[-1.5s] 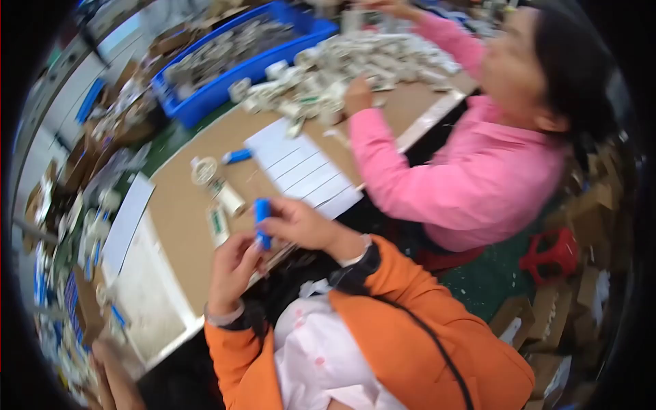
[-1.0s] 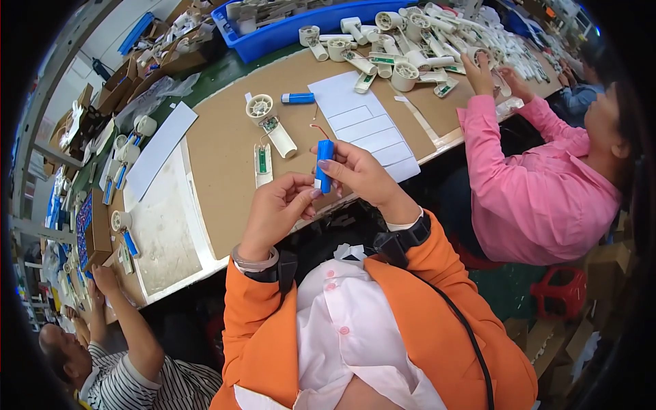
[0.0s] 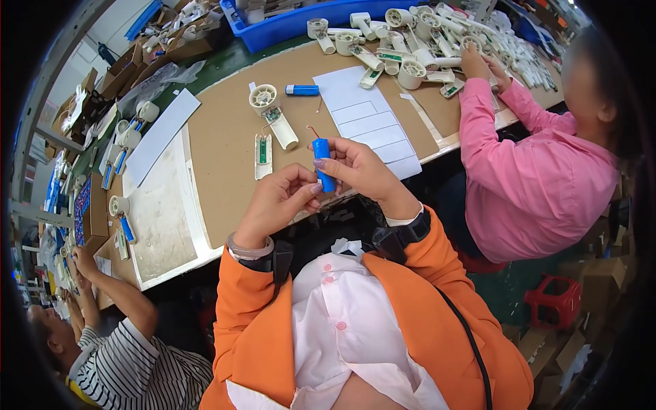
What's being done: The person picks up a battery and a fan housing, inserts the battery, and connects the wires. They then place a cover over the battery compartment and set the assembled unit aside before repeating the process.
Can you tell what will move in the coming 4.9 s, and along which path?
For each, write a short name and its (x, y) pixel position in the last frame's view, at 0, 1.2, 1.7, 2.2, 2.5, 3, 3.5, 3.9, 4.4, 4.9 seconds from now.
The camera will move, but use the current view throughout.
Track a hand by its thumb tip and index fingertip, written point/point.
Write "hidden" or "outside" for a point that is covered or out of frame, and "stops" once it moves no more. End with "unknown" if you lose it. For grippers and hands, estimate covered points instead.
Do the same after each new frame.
blue cylindrical battery: (324, 165) (326, 164) (329, 162) (324, 167) (329, 165) (328, 166) (325, 167) (331, 166) (341, 171) (325, 179)
left hand: (316, 185)/(317, 185) (315, 187)/(313, 184) (315, 189)/(315, 185) (317, 190)/(315, 189) (315, 194)/(313, 192) (316, 193)/(316, 190) (317, 192)/(313, 193) (316, 191)/(312, 191) (314, 199)/(309, 200) (319, 170)/(318, 161)
right hand: (318, 163)/(308, 149) (314, 164)/(315, 153) (318, 160)/(315, 149) (315, 166)/(314, 153) (321, 162)/(314, 151) (317, 166)/(318, 159) (316, 167)/(314, 155) (325, 162)/(316, 148) (345, 168)/(329, 134) (321, 186)/(321, 150)

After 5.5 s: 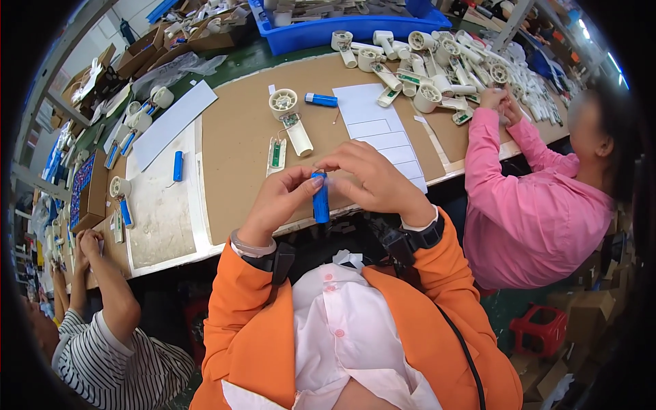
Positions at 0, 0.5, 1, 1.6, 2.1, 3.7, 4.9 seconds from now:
blue cylindrical battery: (320, 197) (321, 191) (320, 147) (310, 146) (305, 151) (306, 156) (309, 171)
white fan housing: (291, 121) (291, 121) (297, 127) (301, 132) (302, 134) (300, 134) (301, 148)
left hand: (320, 182)/(322, 180) (316, 175)/(321, 178) (294, 123)/(289, 85) (296, 136)/(300, 99) (294, 138)/(301, 99) (300, 143)/(297, 100) (306, 162)/(295, 114)
right hand: (332, 194)/(324, 169) (328, 214)/(318, 164) (330, 166)/(317, 132) (318, 161)/(305, 135) (315, 168)/(303, 138) (310, 165)/(306, 133) (323, 152)/(324, 148)

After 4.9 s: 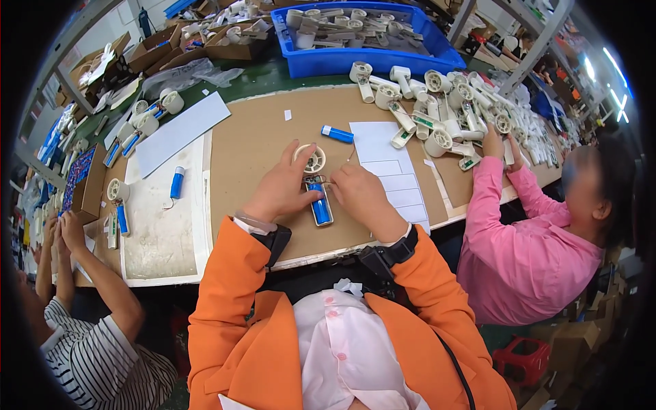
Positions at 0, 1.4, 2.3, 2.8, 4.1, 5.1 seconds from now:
blue cylindrical battery: (319, 205) (314, 207) (312, 206) (313, 206) (304, 204) (305, 205)
left hand: (318, 196)/(312, 146) (314, 197)/(316, 145) (313, 196)/(316, 142) (312, 186)/(314, 165) (303, 180)/(303, 175) (306, 180)/(308, 176)
right hand: (334, 187)/(335, 184) (328, 180)/(327, 175) (325, 183)/(321, 178) (326, 180)/(322, 174) (318, 182)/(319, 178) (317, 183)/(317, 179)

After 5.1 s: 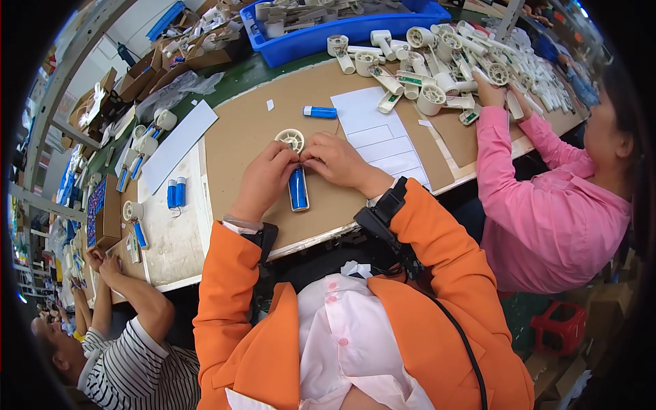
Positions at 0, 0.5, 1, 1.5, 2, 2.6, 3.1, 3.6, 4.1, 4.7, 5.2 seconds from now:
blue cylindrical battery: (298, 189) (294, 190) (294, 188) (294, 187) (293, 188) (291, 186) (293, 186) (293, 184) (293, 186) (294, 176) (314, 186)
white fan housing: (294, 164) (291, 164) (291, 163) (290, 163) (289, 162) (289, 162) (288, 162) (287, 160) (287, 161) (291, 156) (317, 167)
left hand: (294, 164)/(295, 160) (292, 163)/(290, 160) (289, 162)/(289, 159) (287, 164)/(286, 161) (287, 163)/(285, 159) (285, 164)/(286, 160) (288, 162)/(288, 158) (287, 161)/(287, 158) (291, 159)/(288, 154) (304, 188)/(282, 169) (315, 211)/(303, 196)
right hand: (307, 165)/(307, 161) (305, 178)/(313, 168) (305, 178)/(313, 176) (305, 180)/(312, 177) (302, 181)/(307, 179) (302, 181)/(307, 179) (301, 181)/(304, 179) (304, 175)/(307, 170) (298, 166)/(298, 152) (305, 158)/(304, 151) (330, 170)/(331, 167)

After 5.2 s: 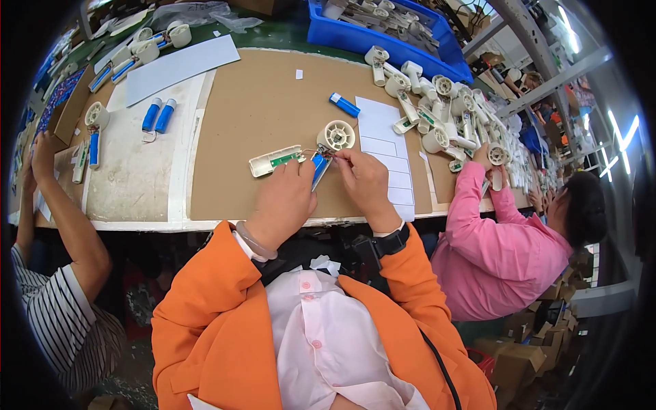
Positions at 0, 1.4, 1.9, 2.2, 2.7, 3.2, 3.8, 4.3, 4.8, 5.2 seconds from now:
blue cylindrical battery: (319, 169) (317, 171) (317, 173) (317, 173) (320, 172) (325, 169) (206, 160) (103, 147) (112, 145) (112, 145)
white fan housing: (328, 153) (325, 155) (325, 157) (326, 157) (331, 155) (335, 153) (215, 136) (105, 135) stops
bunch of blue batteries: (152, 115) (152, 115) (152, 115) (152, 115) (152, 115) (152, 115) (152, 115) (152, 115) (150, 115) (231, 112)
blue cylindrical battery: (165, 116) (165, 116) (165, 116) (165, 116) (165, 116) (165, 116) (165, 116) (165, 116) (160, 121) (238, 126)
left hand: (309, 194)/(304, 174) (312, 196)/(309, 173) (311, 197)/(309, 176) (311, 195)/(307, 175) (319, 196)/(306, 170) (315, 189)/(302, 169) (211, 181)/(196, 163) (116, 157)/(100, 159) (167, 117)/(144, 100) (240, 125)/(224, 101)
right hand: (337, 161)/(340, 158) (342, 162)/(341, 160) (340, 163)/(337, 161) (340, 163)/(337, 160) (351, 177)/(342, 166) (353, 175)/(340, 165) (361, 170)/(362, 158) (353, 171)/(355, 159) (347, 173)/(350, 164) (342, 174)/(345, 165)

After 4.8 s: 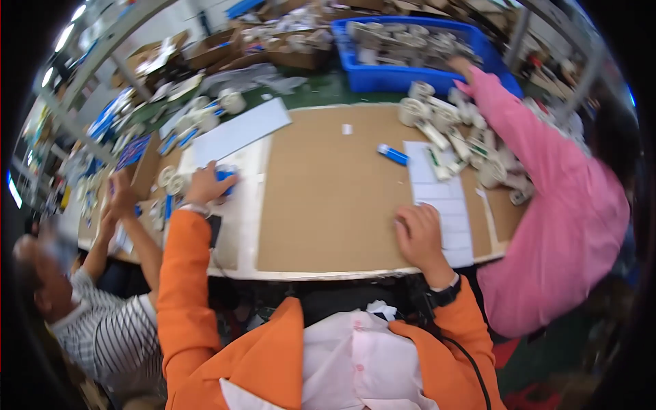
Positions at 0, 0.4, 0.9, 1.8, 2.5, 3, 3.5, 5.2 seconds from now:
bunch of blue batteries: (220, 177) (292, 173) (392, 166) stops
blue cylindrical battery: (230, 183) (298, 186) (400, 177) hidden (413, 181) (413, 181) (409, 182) (393, 224)
white fan housing: (421, 120) (421, 120) (421, 120) (387, 121) (355, 204) (364, 200) stops
white cover with green circuit board: (438, 162) (438, 162) (435, 161) (411, 193) (337, 242) (333, 217) (332, 221) (320, 225)
left hand: (236, 178)/(213, 163) (301, 184)/(285, 162) (400, 179)/(383, 146) (401, 208)/(379, 150) (349, 237)/(351, 187) (338, 226)/(338, 204) (338, 234)/(336, 206) (382, 245)/(392, 229)
right hand: (402, 223)/(402, 214) (396, 224)/(398, 216) (432, 179)/(435, 167) (396, 150)/(407, 145) (362, 235)/(365, 214) (380, 233)/(381, 212) (415, 182)/(406, 173) (397, 219)/(380, 206)

